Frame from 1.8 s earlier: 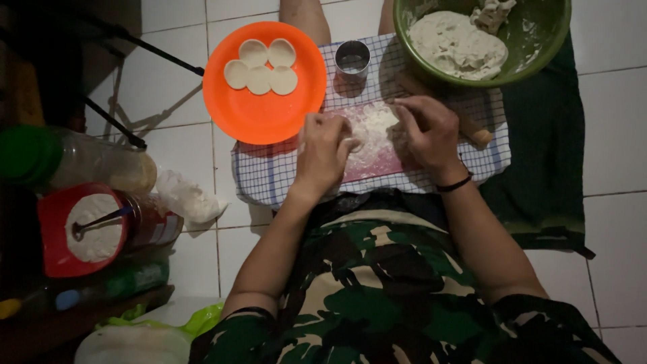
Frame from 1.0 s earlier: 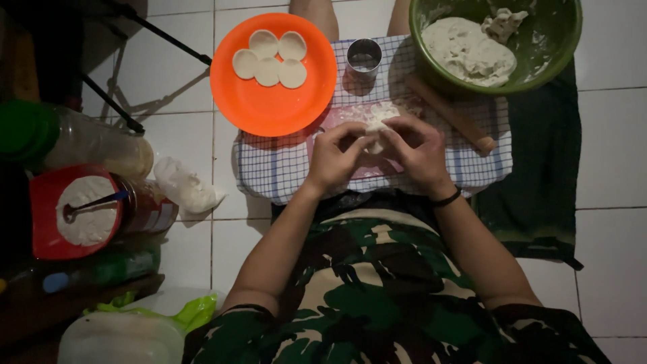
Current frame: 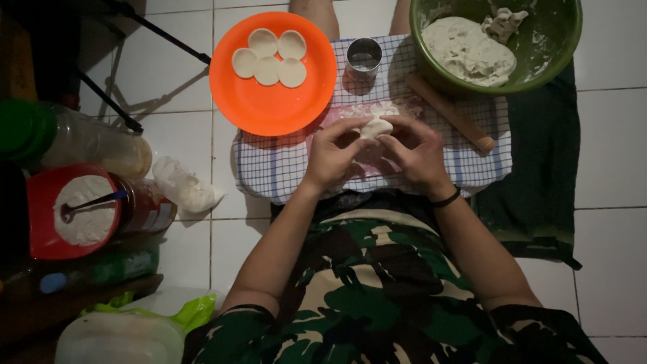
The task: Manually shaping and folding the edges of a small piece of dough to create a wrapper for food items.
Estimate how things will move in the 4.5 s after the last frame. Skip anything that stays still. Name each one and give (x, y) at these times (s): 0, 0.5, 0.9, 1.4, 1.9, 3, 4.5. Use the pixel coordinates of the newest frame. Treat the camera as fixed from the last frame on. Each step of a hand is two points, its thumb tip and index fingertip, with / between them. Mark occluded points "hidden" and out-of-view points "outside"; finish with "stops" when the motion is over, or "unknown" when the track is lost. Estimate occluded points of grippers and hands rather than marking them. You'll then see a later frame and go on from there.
small flat dough round: (376, 127) (378, 125) (373, 124) (376, 125) (369, 131) (367, 141) (373, 135)
left hand: (378, 142)/(373, 119) (375, 137)/(372, 117) (378, 142)/(372, 109) (381, 140)/(374, 112) (359, 127)/(358, 126) (363, 128)/(360, 126) (372, 136)/(373, 127)
right hand: (377, 137)/(382, 117) (382, 133)/(386, 129) (386, 129)/(387, 127) (381, 133)/(383, 126) (367, 150)/(372, 124) (368, 147)/(369, 132) (391, 128)/(379, 123)

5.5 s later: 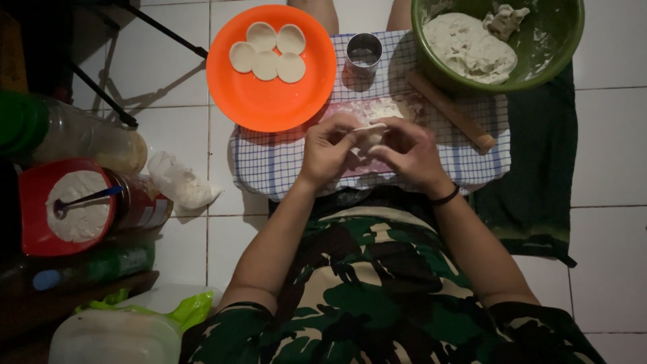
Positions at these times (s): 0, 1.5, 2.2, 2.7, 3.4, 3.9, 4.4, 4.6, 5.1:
small flat dough round: (369, 133) (366, 132) (367, 129) (372, 132) (368, 136) (374, 131) (369, 129) (375, 129) (383, 128)
left hand: (360, 132)/(361, 127) (362, 125)/(361, 118) (375, 134)/(369, 120) (366, 127)/(366, 121) (366, 129)/(364, 122) (376, 139)/(370, 115) (372, 136)/(364, 122) stops
right hand: (370, 152)/(374, 130) (366, 146)/(371, 137) (370, 141)/(372, 122) (377, 135)/(379, 131) (366, 146)/(375, 111) (384, 130)/(386, 122) (373, 144)/(377, 116) (380, 136)/(385, 127) (382, 128)/(387, 122)

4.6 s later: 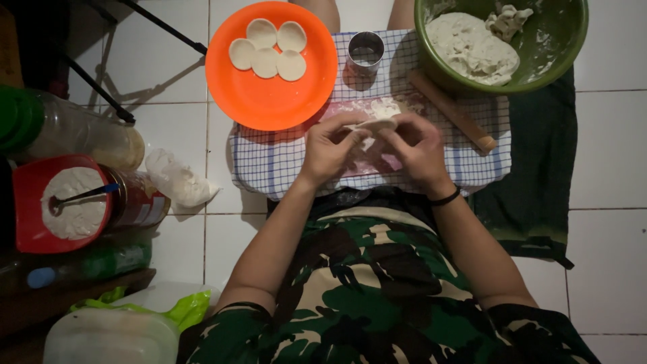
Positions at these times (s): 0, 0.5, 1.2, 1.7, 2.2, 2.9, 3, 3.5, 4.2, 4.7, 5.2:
small flat dough round: (375, 125) (382, 125) (367, 130) (364, 133) (376, 124) (371, 128) (368, 130) (378, 129) (386, 122) (370, 132) (383, 121)
left hand: (369, 130)/(367, 117) (369, 132)/(367, 122) (361, 129)/(361, 122) (371, 132)/(363, 117) (366, 130)/(360, 107) (367, 130)/(366, 122) (368, 129)/(366, 121) (370, 131)/(371, 126) (376, 141)/(377, 117) (368, 130)/(361, 123) (378, 153)/(365, 106)
right hand: (380, 133)/(385, 124) (382, 125)/(387, 119) (376, 133)/(378, 126) (381, 132)/(380, 110) (385, 130)/(387, 124) (372, 143)/(382, 111) (373, 141)/(376, 127) (384, 133)/(387, 128) (391, 128)/(420, 85) (369, 146)/(376, 128) (391, 132)/(392, 128)

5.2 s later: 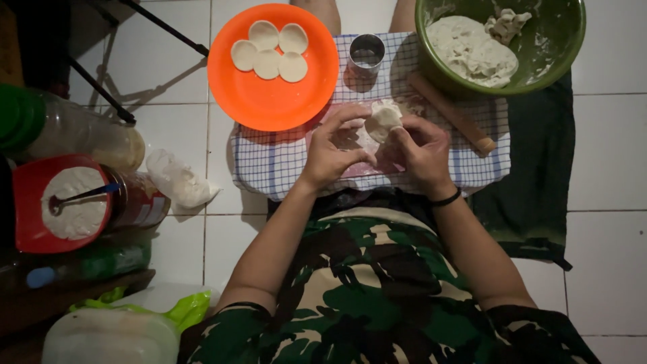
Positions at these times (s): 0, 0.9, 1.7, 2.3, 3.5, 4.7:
left hand: (378, 154)/(365, 107) (377, 143)/(359, 144) (372, 137)/(369, 136) (353, 126)/(364, 121) (365, 132)/(365, 129) (375, 137)/(364, 139)

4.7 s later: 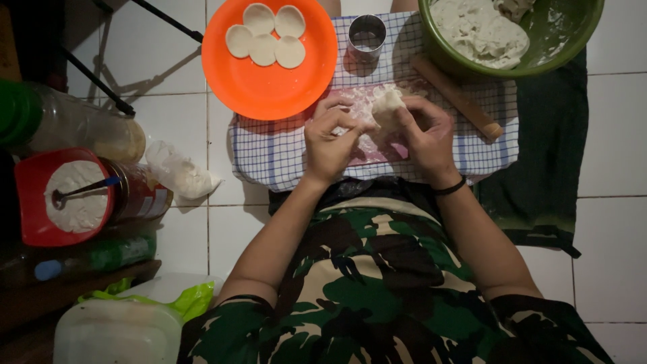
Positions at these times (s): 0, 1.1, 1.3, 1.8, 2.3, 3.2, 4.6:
small flat dough round: (388, 106) (392, 104) (392, 104) (376, 108) (362, 130) (361, 132) (375, 136)
left hand: (376, 125)/(365, 127) (375, 124)/(366, 122) (370, 117)/(371, 115) (374, 111)/(373, 96) (344, 138)/(349, 134) (327, 112)/(341, 98) (341, 130)/(349, 118)
right hand: (396, 110)/(393, 110) (403, 103)/(400, 102) (402, 105)/(400, 103) (383, 114)/(387, 107) (379, 142)/(372, 126) (363, 136)/(360, 117) (386, 153)/(375, 153)

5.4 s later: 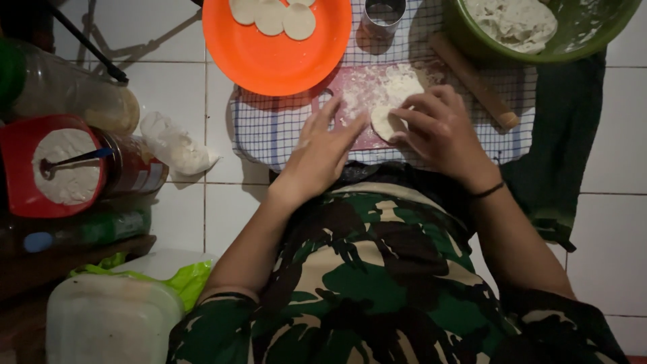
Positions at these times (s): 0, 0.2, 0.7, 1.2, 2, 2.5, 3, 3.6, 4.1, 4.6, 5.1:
small flat dough round: (388, 121) (390, 121) (386, 115) (390, 122) (388, 123) (377, 129) (380, 120) (380, 117) (374, 106) (380, 79) (380, 84)
left hand: (349, 145)/(364, 117) (360, 140)/(363, 106) (367, 135)/(360, 119) (361, 129)/(359, 123) (360, 146)/(354, 113) (359, 147)/(355, 112) (356, 149)/(352, 118) (354, 148)/(349, 122) (375, 135)/(367, 82) (386, 97)/(372, 54) (374, 89)/(371, 69)
right hand: (398, 131)/(393, 114) (391, 136)/(386, 112) (381, 126)/(381, 104) (386, 137)/(381, 117) (390, 124)/(389, 112) (373, 139)/(383, 122) (379, 132)/(388, 111) (387, 124)/(387, 103) (382, 106)/(387, 99) (390, 86)/(394, 75) (397, 92)/(397, 76)

